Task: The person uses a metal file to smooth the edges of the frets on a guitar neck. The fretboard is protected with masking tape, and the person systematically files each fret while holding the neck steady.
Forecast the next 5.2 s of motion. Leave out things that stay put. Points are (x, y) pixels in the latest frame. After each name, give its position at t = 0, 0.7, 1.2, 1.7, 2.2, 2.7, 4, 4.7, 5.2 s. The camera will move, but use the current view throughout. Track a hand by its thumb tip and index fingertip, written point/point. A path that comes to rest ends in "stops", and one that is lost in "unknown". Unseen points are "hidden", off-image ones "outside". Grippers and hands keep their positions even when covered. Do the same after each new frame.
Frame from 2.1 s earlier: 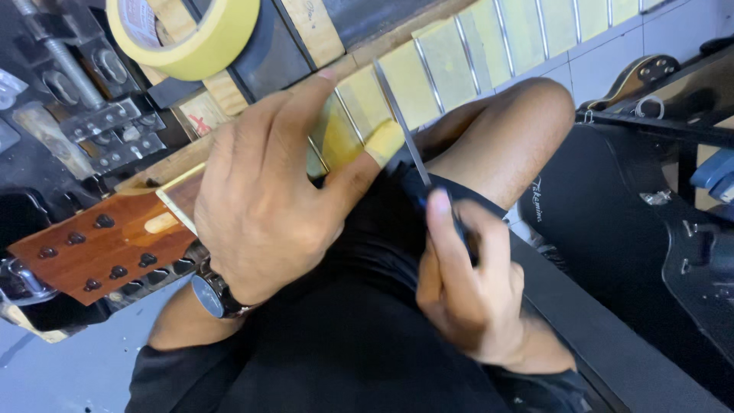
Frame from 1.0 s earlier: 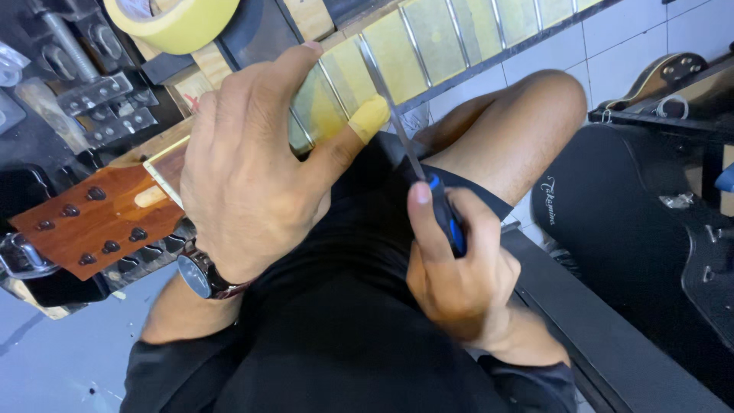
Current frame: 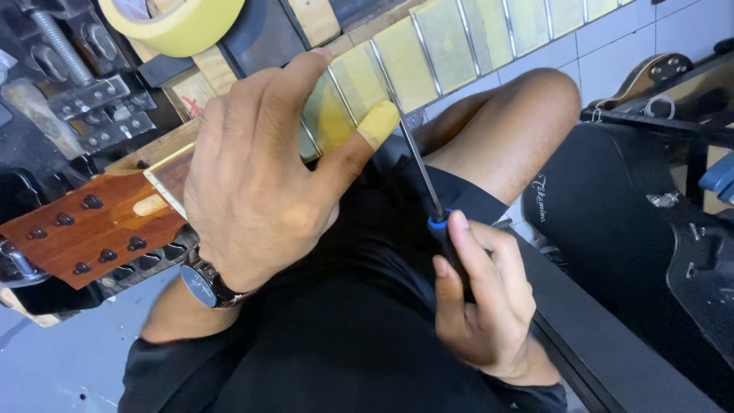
metal file with black and blue handle: (432, 197) (466, 167) (435, 185) (414, 148) (431, 187) (443, 202) (412, 132) (431, 187) (439, 204)
left hand: (364, 133)/(317, 65) (364, 126)/(351, 101) (350, 123)/(317, 72) (362, 130)/(320, 60) (365, 127)/(315, 61) (361, 124)/(320, 61) (358, 116)/(333, 94) (362, 124)/(323, 48) (371, 121)/(327, 54)
right hand: (444, 248)/(455, 212) (473, 232)/(499, 182) (454, 243)/(465, 196) (440, 210)/(438, 165) (451, 242)/(452, 206) (466, 259)/(471, 211) (443, 198)/(448, 150) (450, 240)/(445, 214) (453, 257)/(457, 225)

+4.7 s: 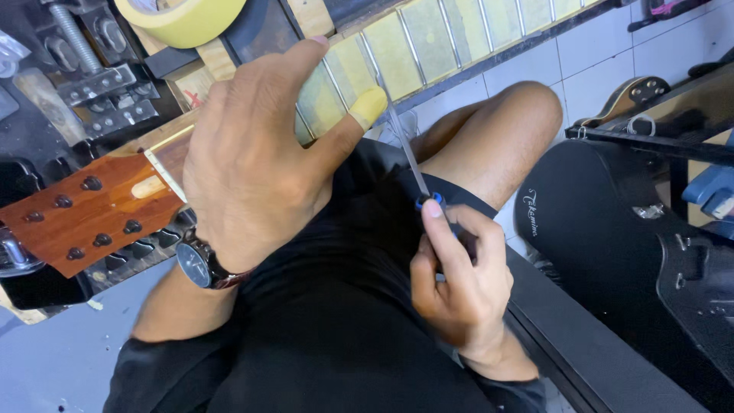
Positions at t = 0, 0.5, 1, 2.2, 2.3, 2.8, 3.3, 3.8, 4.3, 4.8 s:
metal file with black and blue handle: (420, 181) (427, 196) (416, 167) (414, 160) (427, 188) (416, 175) (492, 150) (427, 192) (428, 187) (430, 168)
left hand: (353, 115)/(318, 44) (361, 111)/(321, 51) (356, 130)/(318, 51) (349, 112)/(320, 49) (353, 116)/(321, 51) (344, 111)/(316, 51) (362, 126)/(352, 97) (358, 112)/(351, 114) (351, 106)/(354, 109) (348, 101)/(348, 115)
right hand: (439, 234)/(433, 205) (442, 248)/(444, 214) (436, 232)/(429, 187) (442, 225)/(421, 178) (445, 233)/(432, 209) (436, 227)/(426, 194) (477, 216)/(512, 171) (450, 242)/(446, 205) (447, 233)/(445, 196) (452, 220)/(450, 175)

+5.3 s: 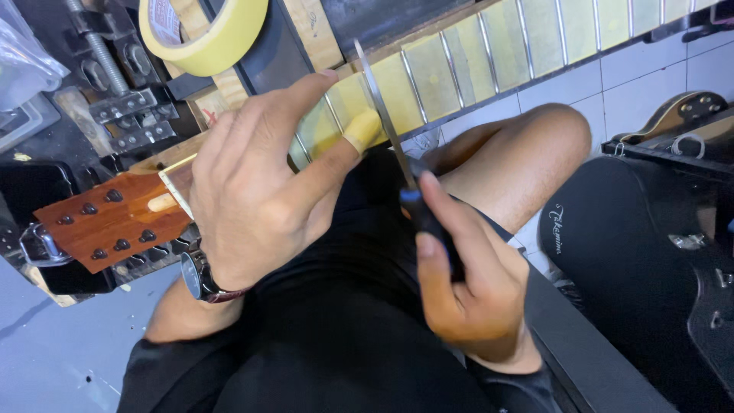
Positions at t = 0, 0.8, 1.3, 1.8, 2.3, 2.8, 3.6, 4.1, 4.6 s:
metal file with black and blue handle: (405, 172) (459, 188) (421, 211) (405, 204) (390, 196) (419, 187) (430, 188) (415, 160) (436, 210)
left hand: (349, 135)/(349, 145) (321, 167)/(340, 199) (342, 143)/(338, 158) (351, 141)/(338, 161) (349, 152)/(340, 164) (352, 150)/(341, 155) (357, 148)/(332, 78) (348, 136)/(327, 83) (354, 139)/(332, 80)
right hand: (427, 235)/(429, 183) (462, 249)/(480, 207) (438, 270)/(445, 218) (409, 263)/(421, 220) (384, 254)/(403, 214) (409, 249)/(435, 207) (444, 222)/(436, 215) (440, 198)/(430, 193) (453, 269)/(461, 221)

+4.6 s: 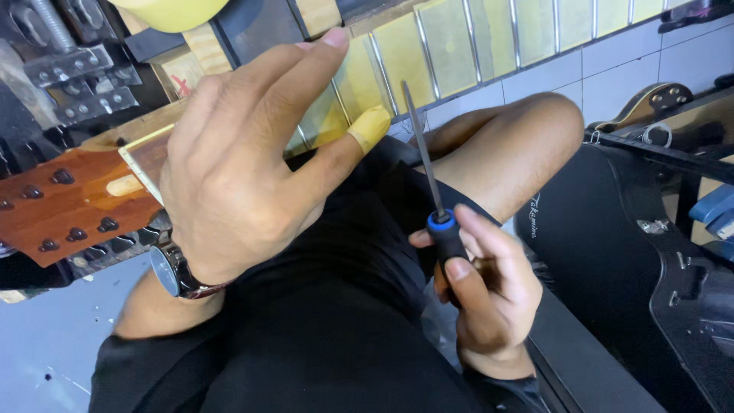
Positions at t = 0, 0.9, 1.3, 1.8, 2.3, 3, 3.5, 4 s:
metal file with black and blue handle: (436, 198) (426, 203) (420, 157) (410, 152) (420, 187) (399, 119) (420, 192) (418, 133)
left hand: (354, 119)/(332, 47) (351, 122)/(336, 49) (352, 117)/(344, 104) (351, 117)/(336, 55) (352, 112)/(339, 80) (352, 111)/(346, 109) (347, 105)/(348, 119) (355, 106)/(346, 119)
right hand: (454, 262)/(462, 210) (437, 260)/(443, 217) (439, 221)/(443, 170) (428, 223)/(431, 172) (437, 246)/(439, 197) (433, 191)/(430, 137) (442, 258)/(451, 205) (435, 204)/(447, 152)

